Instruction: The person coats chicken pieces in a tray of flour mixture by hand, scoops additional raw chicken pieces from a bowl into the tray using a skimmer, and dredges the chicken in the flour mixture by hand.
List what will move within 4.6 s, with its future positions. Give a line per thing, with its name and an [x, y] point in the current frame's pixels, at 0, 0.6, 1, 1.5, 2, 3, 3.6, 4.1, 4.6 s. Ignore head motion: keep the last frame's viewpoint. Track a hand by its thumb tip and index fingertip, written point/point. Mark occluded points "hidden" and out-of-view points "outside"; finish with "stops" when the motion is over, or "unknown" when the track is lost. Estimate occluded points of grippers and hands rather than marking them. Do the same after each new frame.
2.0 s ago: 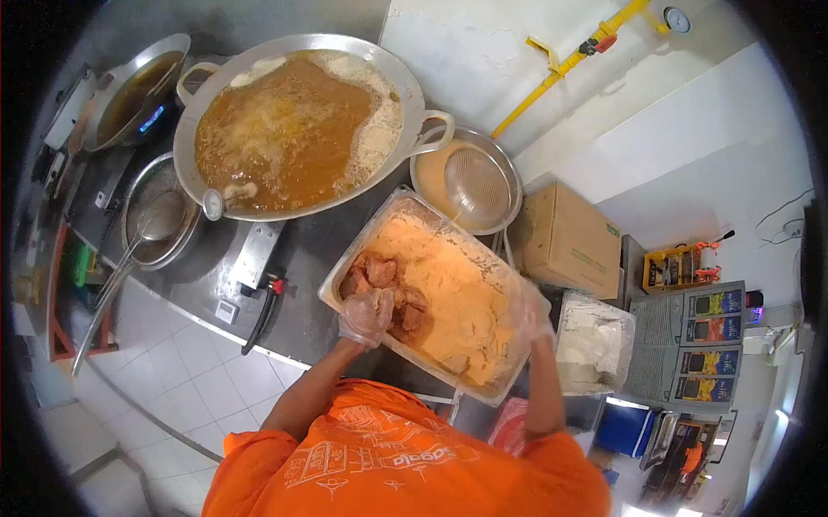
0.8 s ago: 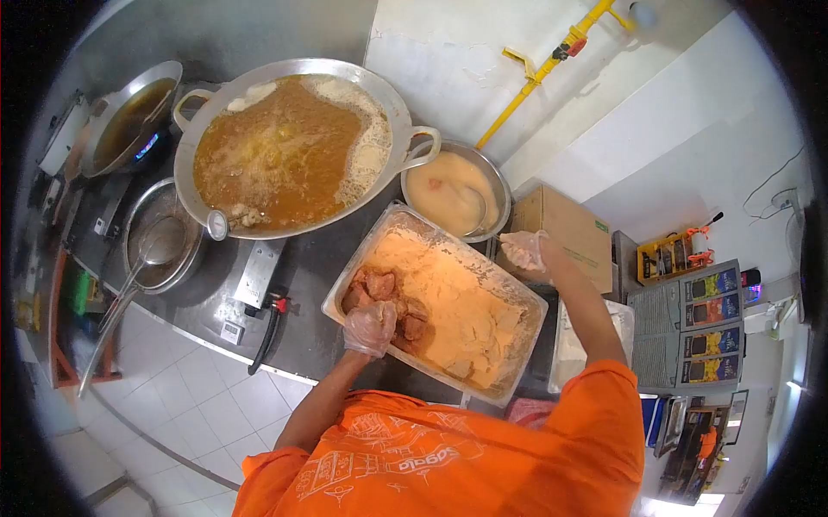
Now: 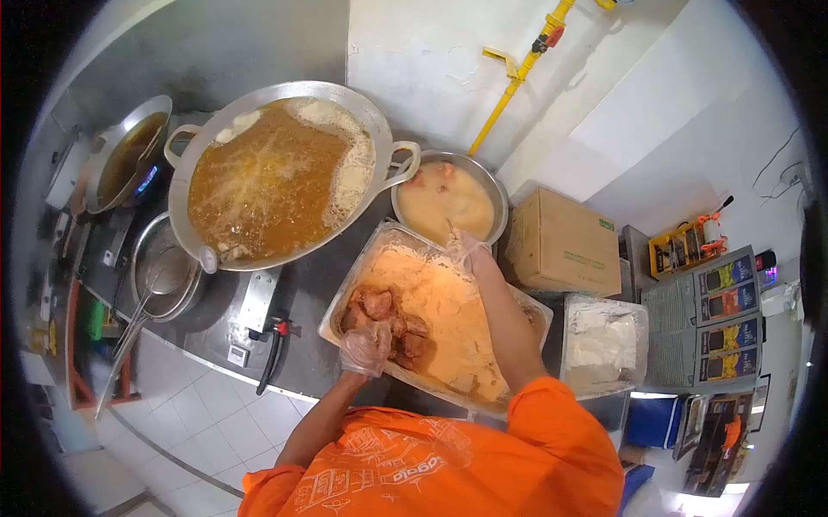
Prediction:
metal wire skimmer: [449, 222] [438, 209] [451, 214] [494, 155] [480, 180] [492, 172] [418, 305] [431, 311] [446, 195]
scoop of raw chicken pieces: [442, 174] [428, 187] [442, 194] [483, 131] [471, 160] [486, 150] [394, 299] [389, 325] [389, 325]
left hand: [387, 330]/[378, 338] [386, 328]/[376, 339] [388, 330]/[377, 339] [386, 329]/[376, 341] [386, 329]/[378, 337] [385, 332]/[378, 338] [378, 328]/[376, 335] [367, 324]/[368, 335] [272, 346]/[275, 347]
right hand: [452, 226]/[455, 234] [456, 235]/[457, 245] [465, 248]/[465, 262] [504, 222]/[500, 241] [495, 241]/[491, 259] [504, 240]/[496, 256] [451, 389]/[459, 388] [464, 396]/[470, 396] [485, 244]/[481, 260]

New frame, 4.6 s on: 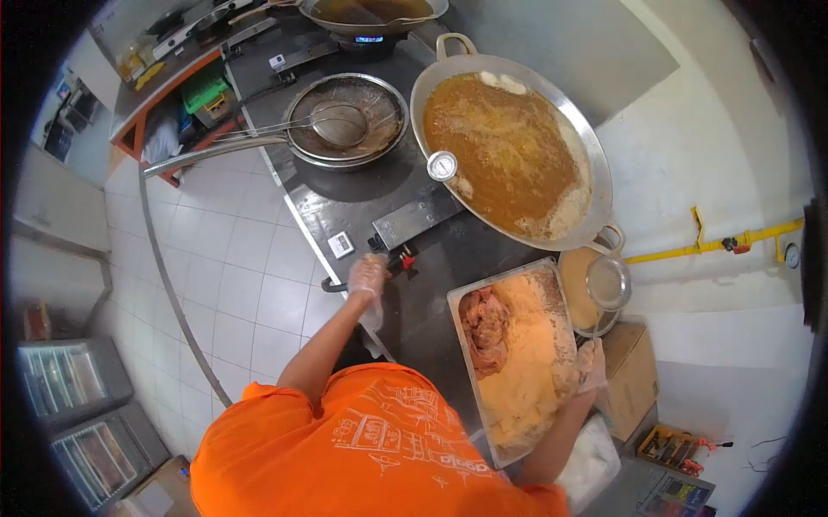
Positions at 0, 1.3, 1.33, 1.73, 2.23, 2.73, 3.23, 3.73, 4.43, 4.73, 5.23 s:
metal wire skimmer: [607, 283] [579, 329] stops
handful of floured chicken: hidden hidden hidden hidden hidden hidden hidden [543, 401] [551, 398] [590, 328] hidden
left hand: [388, 269]/[386, 271] [367, 230]/[370, 236] [366, 229]/[368, 235] [368, 234]/[373, 240] [372, 239]/[375, 245] [356, 231]/[356, 237] [481, 325]/[477, 328] [507, 359]/[496, 357] stops
right hand: [601, 337]/[592, 346] [462, 463]/[455, 464] [463, 464]/[455, 464] [470, 462]/[462, 463] [473, 466]/[466, 465] [500, 466]/[497, 464] [548, 394]/[551, 391] [532, 394]/[543, 380] [540, 393]/[554, 391] [592, 333]/[602, 326] [593, 334]/[593, 335]

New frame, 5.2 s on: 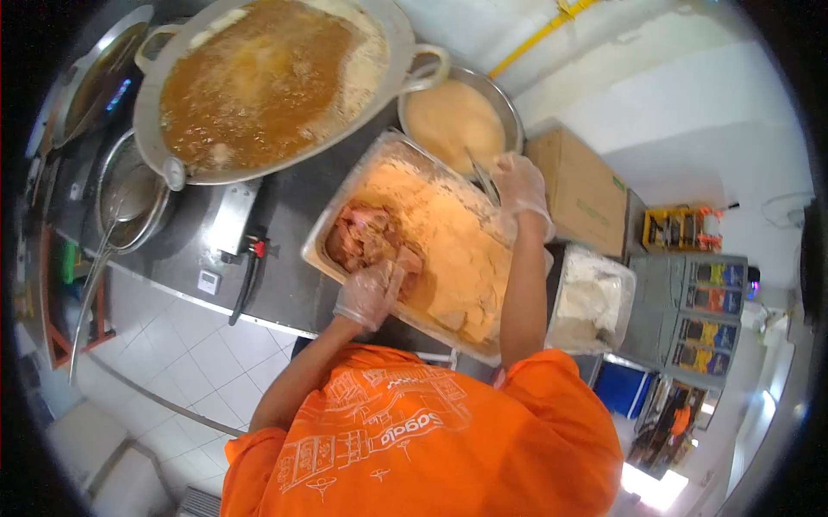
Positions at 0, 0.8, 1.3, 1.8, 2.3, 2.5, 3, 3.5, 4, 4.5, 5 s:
handful of floured chicken: hidden [485, 300] [507, 287] [501, 176] [476, 129] hidden hidden hidden hidden hidden hidden
handful of floured chicken: hidden hidden hidden hidden hidden hidden hidden [485, 316] [448, 316] [454, 313] [483, 332]
right hand: [492, 176]/[496, 176] [489, 304]/[487, 289] [500, 284]/[511, 268] [513, 172]/[520, 160] [485, 132]/[494, 122] [496, 251]/[501, 238] [477, 315]/[490, 295] [484, 313]/[490, 300] [442, 310]/[459, 299] [441, 301]/[461, 297] [482, 317]/[490, 305]

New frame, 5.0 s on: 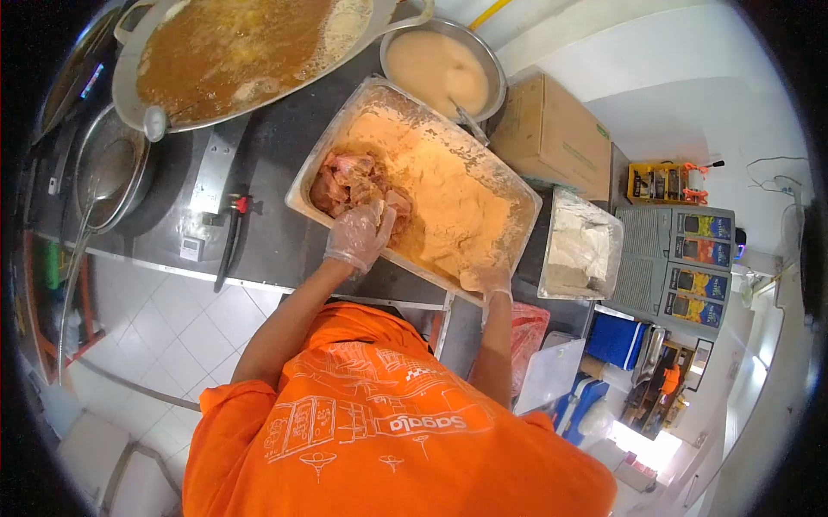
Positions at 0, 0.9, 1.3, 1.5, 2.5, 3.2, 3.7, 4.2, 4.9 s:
handful of floured chicken: [476, 278] [467, 75] hidden hidden hidden hidden hidden hidden hidden
handful of floured chicken: hidden hidden hidden hidden [468, 229] [501, 196] [433, 71] hidden hidden
right hand: [474, 263]/[481, 251] [493, 82]/[496, 75] [438, 225]/[452, 210] [434, 257]/[446, 237] [470, 238]/[470, 226] [501, 186]/[501, 181] [448, 57]/[450, 54] [446, 260]/[440, 247] [473, 240]/[488, 232]

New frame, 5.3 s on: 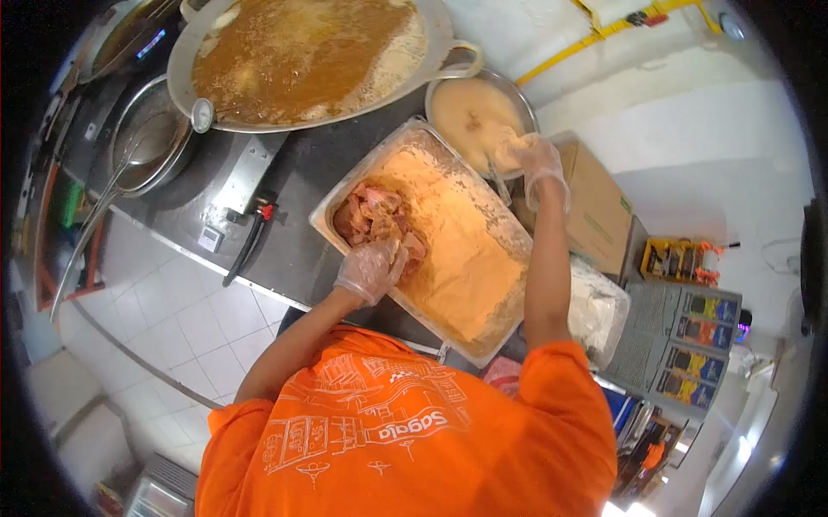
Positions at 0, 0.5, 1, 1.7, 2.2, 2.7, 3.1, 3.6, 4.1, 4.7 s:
metal wire skimmer: [497, 180] [497, 180] [497, 180] [497, 180] [497, 180] [492, 153] [479, 143] [498, 119] [477, 159] [500, 149]
handful of floured chicken: [510, 149] [487, 119] [487, 119] [487, 119] [487, 119] [487, 119] hidden hidden hidden hidden
right hand: [511, 149]/[523, 145] [449, 142]/[455, 141] [460, 286]/[462, 280] [475, 284]/[477, 280] [509, 205]/[510, 208] [501, 156]/[495, 157] [493, 158]/[493, 162] [473, 162]/[470, 164] [477, 167]/[473, 167] [489, 156]/[481, 160]

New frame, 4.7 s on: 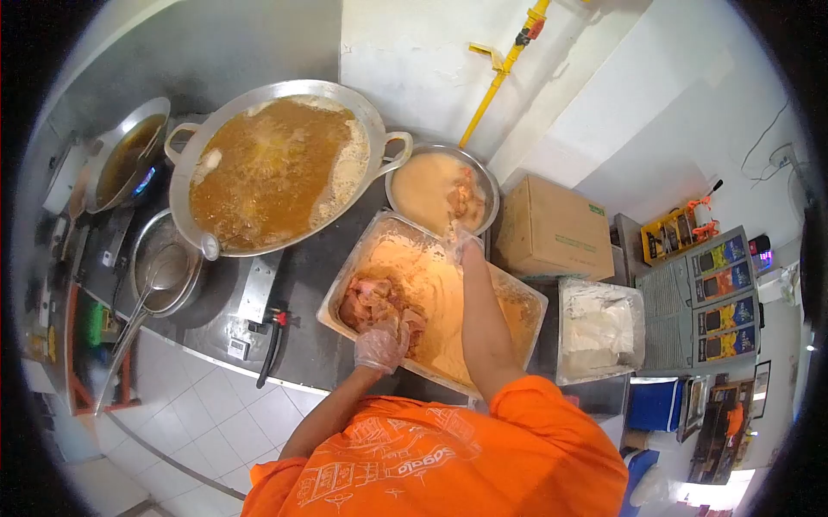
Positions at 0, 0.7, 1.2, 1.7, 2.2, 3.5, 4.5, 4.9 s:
metal wire skimmer: [462, 211] [440, 204] [471, 157] [455, 193] [491, 132] [430, 274] [480, 194] [463, 218]
scoop of battered chicken pieces: [464, 196] [444, 192] [476, 145] [458, 181] [496, 122] [404, 290] stops
right hand: [455, 220]/[450, 226] [455, 245]/[450, 257] [486, 219]/[480, 238] [476, 241]/[472, 262] [512, 210]/[508, 230] [467, 377]/[475, 377] [515, 212]/[522, 215] [493, 229]/[504, 240]

